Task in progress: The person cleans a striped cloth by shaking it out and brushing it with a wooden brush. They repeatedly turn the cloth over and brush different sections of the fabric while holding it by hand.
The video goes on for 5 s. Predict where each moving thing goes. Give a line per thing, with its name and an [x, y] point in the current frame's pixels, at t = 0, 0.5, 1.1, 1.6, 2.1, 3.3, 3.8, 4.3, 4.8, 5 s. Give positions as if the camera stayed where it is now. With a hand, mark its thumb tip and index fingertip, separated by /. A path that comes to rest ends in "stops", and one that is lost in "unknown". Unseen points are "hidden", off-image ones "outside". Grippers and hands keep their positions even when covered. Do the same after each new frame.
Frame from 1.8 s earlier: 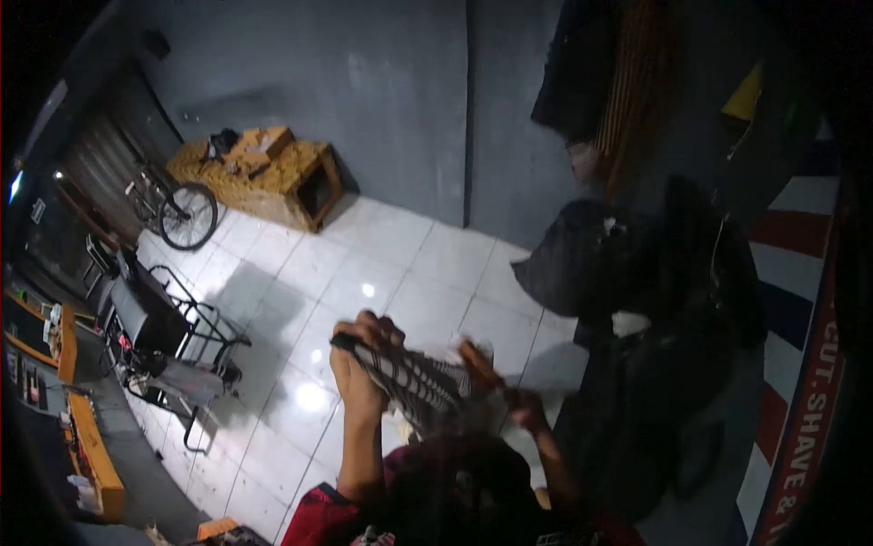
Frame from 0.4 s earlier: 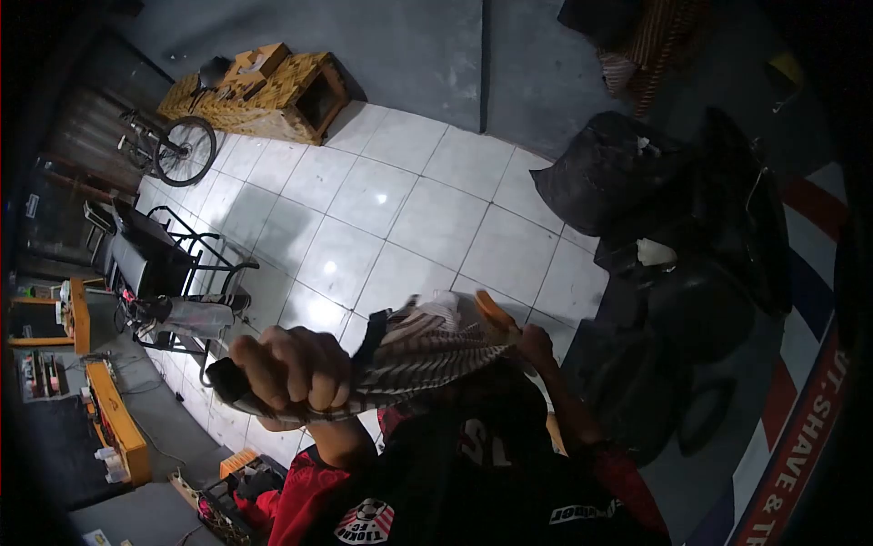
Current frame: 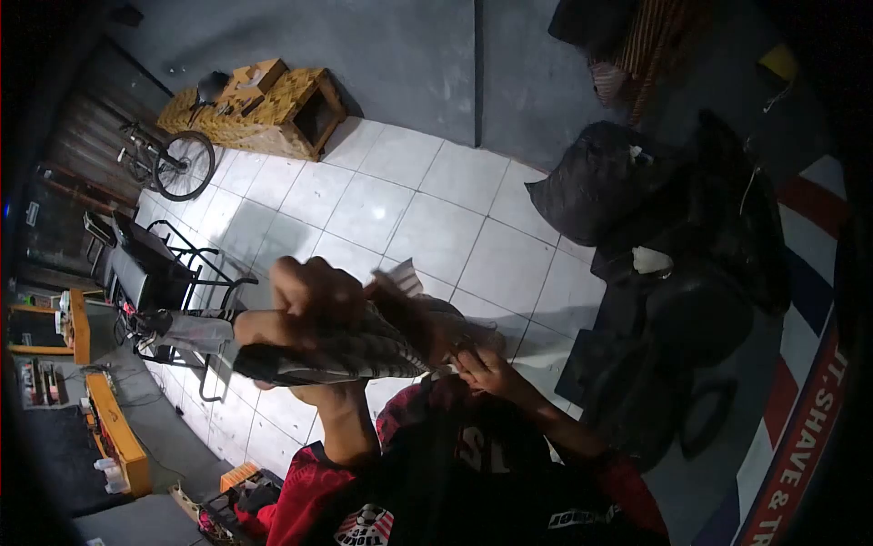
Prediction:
striped cloth with dark trim: [375, 348] [381, 325] [391, 347] [388, 351] [437, 337] [410, 343] [406, 345] [428, 344] [411, 311] [420, 306]
wooden hand brush: [412, 322] [470, 252] [490, 320] [449, 328] [476, 260] [480, 323] [470, 340] [450, 288] [467, 264] [451, 257]
left hand: [260, 362]/[298, 338] [313, 344]/[313, 310] [290, 311]/[286, 282] [325, 321]/[305, 291] [432, 294]/[428, 277] [376, 288]/[367, 269] [360, 275]/[360, 250] [423, 229]/[414, 245] [345, 232]/[330, 212] [385, 233]/[359, 210]
right hand: [459, 377]/[462, 364] [495, 321]/[496, 334] [511, 340]/[512, 338] [476, 344]/[482, 346] [494, 331]/[483, 353] [506, 344]/[512, 347] [491, 350]/[500, 347] [471, 335]/[464, 353] [501, 317]/[500, 334] [469, 335]/[465, 345]

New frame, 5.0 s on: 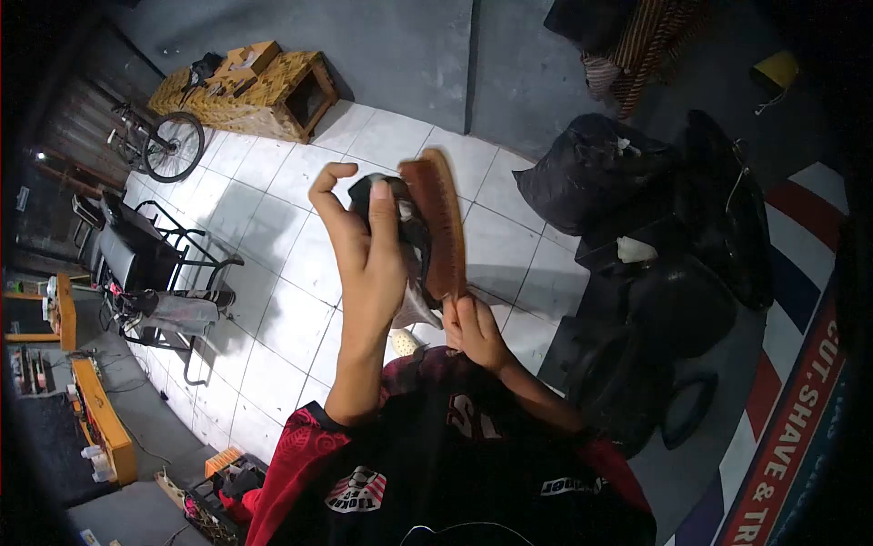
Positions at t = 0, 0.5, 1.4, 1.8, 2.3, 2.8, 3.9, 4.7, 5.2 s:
striped cloth with dark trim: [412, 259] [409, 268] [425, 255] [394, 261] [329, 246] [444, 215] [437, 235] [399, 225] [432, 285]
wooden hand brush: [439, 228] [469, 260] [486, 190] [477, 312] [354, 281] [430, 319] [449, 242] [436, 254] [501, 299]
left hand: [382, 188]/[358, 168] [341, 188]/[354, 163] [374, 182]/[369, 149] [317, 170]/[313, 134] [396, 186]/[363, 142] [399, 170]/[354, 136] [391, 182]/[345, 137] [342, 178]/[263, 164] [397, 179]/[375, 175]
right hand: [455, 304]/[451, 314] [491, 300]/[493, 304] [484, 281]/[488, 281] [500, 339]/[504, 341] [430, 332]/[440, 319] [459, 331]/[467, 324] [488, 278]/[496, 272] [468, 296]/[474, 289] [511, 324]/[515, 331]

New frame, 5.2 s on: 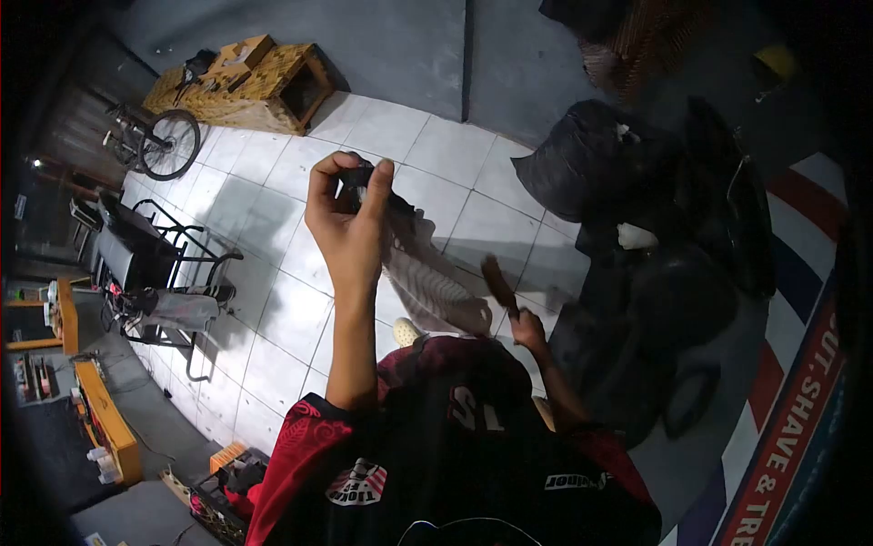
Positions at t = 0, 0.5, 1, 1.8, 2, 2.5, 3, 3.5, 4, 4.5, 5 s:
striped cloth with dark trim: [426, 273] [409, 262] [430, 258] [442, 268] [418, 270] [444, 294] [391, 289] [378, 292] [396, 316] [396, 300] [408, 271]
wooden hand brush: [501, 287] [431, 261] [467, 195] [484, 189] [442, 274] [438, 213] [478, 277] [417, 272] [430, 220] [458, 275] [433, 299]
left hand: [387, 165]/[365, 162] [379, 214]/[370, 187] [388, 237]/[400, 205] [431, 225]/[431, 202] [388, 209]/[381, 185] [403, 255]/[429, 245] [322, 254]/[316, 259] [234, 281]/[271, 266] [267, 313]/[297, 296] [343, 230]/[322, 219] [313, 185]/[306, 150]
right hand: [511, 312]/[516, 318] [461, 296]/[462, 286] [483, 265]/[477, 276] [492, 266]/[481, 281] [468, 301]/[464, 295] [490, 264]/[476, 280] [495, 288]/[509, 296] [455, 303]/[459, 299] [471, 279]/[456, 300] [479, 301]/[486, 310] [460, 317]/[457, 307]

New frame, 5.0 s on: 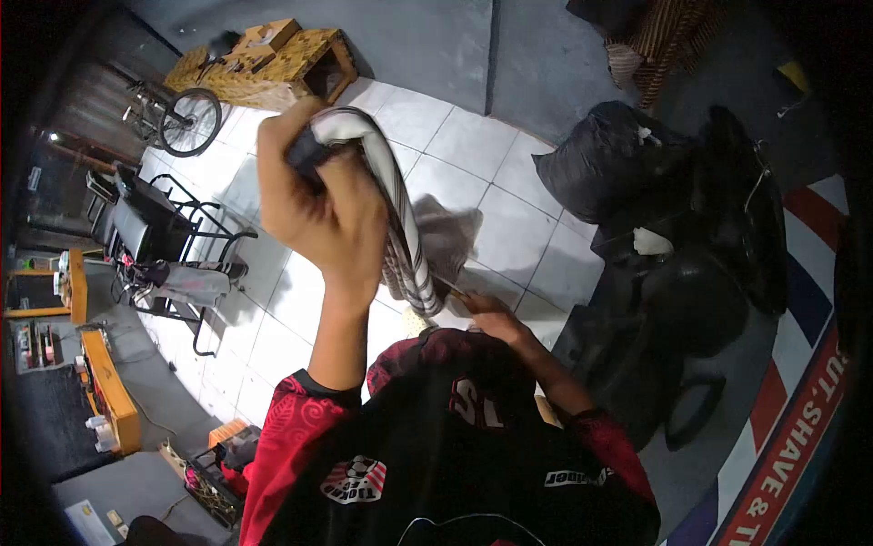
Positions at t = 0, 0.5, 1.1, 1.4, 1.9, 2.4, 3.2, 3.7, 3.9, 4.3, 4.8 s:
striped cloth with dark trim: [416, 239] [427, 243] [435, 247] [453, 267] [419, 236] [408, 211] [441, 268] [409, 215] [410, 221] [427, 273] [424, 263]
wooden hand brush: [443, 285] [458, 224] [509, 257] [480, 209] [487, 229] [483, 298] [485, 201] [554, 49] [664, 233] [486, 219] [492, 263]
left hand: [327, 148]/[322, 114] [356, 150]/[365, 131] [391, 154]/[380, 143] [458, 154]/[452, 164] [356, 137]/[372, 134] [297, 134]/[322, 117] [391, 281]/[387, 272] [290, 196]/[278, 170] [346, 257]/[310, 222] [344, 269]/[340, 259] [369, 331]/[374, 320]
right hand: [469, 305]/[467, 296] [498, 264]/[489, 288] [515, 289]/[516, 297] [481, 288]/[478, 292] [504, 273]/[503, 284] [493, 319]/[498, 317] [523, 265]/[525, 253] [556, 149]/[559, 141] [572, 209]/[582, 193] [525, 261]/[528, 246] [528, 311]/[528, 297]

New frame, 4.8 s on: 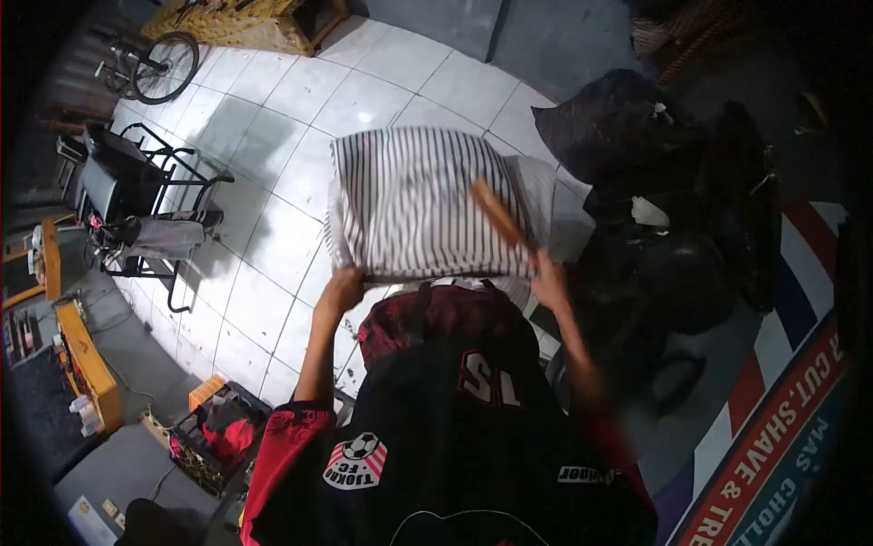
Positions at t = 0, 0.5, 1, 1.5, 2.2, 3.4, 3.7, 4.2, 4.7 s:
striped cloth with dark trim: [430, 212] [440, 285] [441, 299] [448, 299] [471, 172] [453, 269] [448, 269] [459, 194] [460, 274]
wooden hand brush: [502, 217] [529, 264] [504, 280] [513, 258] [691, 99] [611, 224] [547, 222] [600, 254] [592, 221]
left hand: [365, 286]/[370, 273] [349, 321]/[358, 319] [375, 292]/[373, 310] [381, 305]/[382, 308] [302, 113]/[304, 116] [330, 253]/[337, 235] [340, 246]/[347, 225] [365, 257]/[357, 219] [333, 251]/[340, 241]
right hand: [538, 271]/[538, 257] [550, 319]/[550, 317] [524, 313]/[530, 325] [516, 293]/[518, 296] [653, 168]/[656, 159] [583, 263]/[582, 264] [549, 269]/[556, 263] [574, 268]/[585, 256] [570, 286]/[579, 276]

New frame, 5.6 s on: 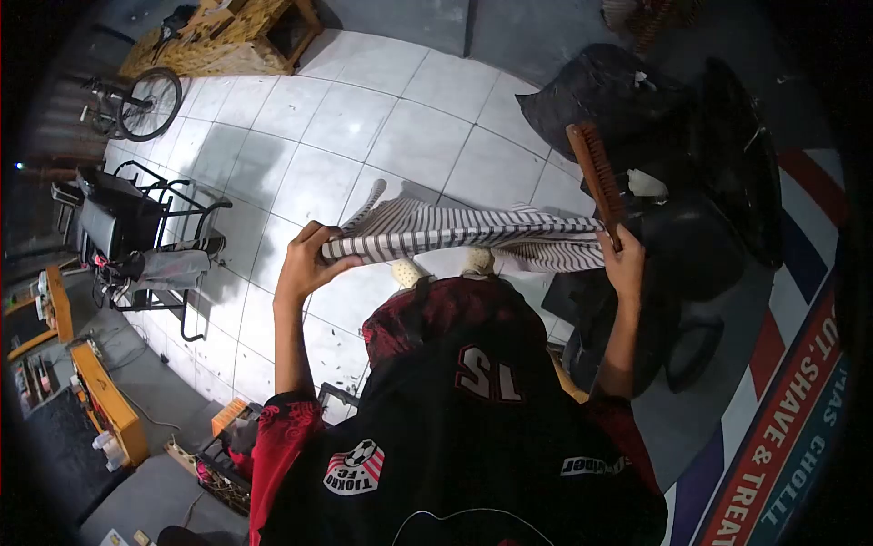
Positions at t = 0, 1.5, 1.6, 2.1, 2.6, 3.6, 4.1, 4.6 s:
striped cloth with dark trim: [467, 232] [572, 217] [588, 213] [551, 151] [487, 188] [480, 181] [513, 170] [526, 153]
wooden hand brush: [597, 179] [693, 162] [719, 164] [656, 128] [580, 168] [634, 134] [604, 149] [502, 118]
left hand: [352, 257]/[341, 234] [491, 217]/[496, 205] [495, 185]/[501, 180] [431, 120]/[433, 114] [358, 210]/[365, 201] [345, 152]/[344, 165] [456, 176]/[458, 154] [512, 165]/[522, 174]
right hand: [603, 233]/[608, 236] [630, 223]/[644, 207] [668, 223]/[670, 205] [644, 170]/[647, 179] [595, 216]/[597, 198] [614, 172]/[612, 183] [585, 173]/[573, 179] [517, 188]/[521, 177]

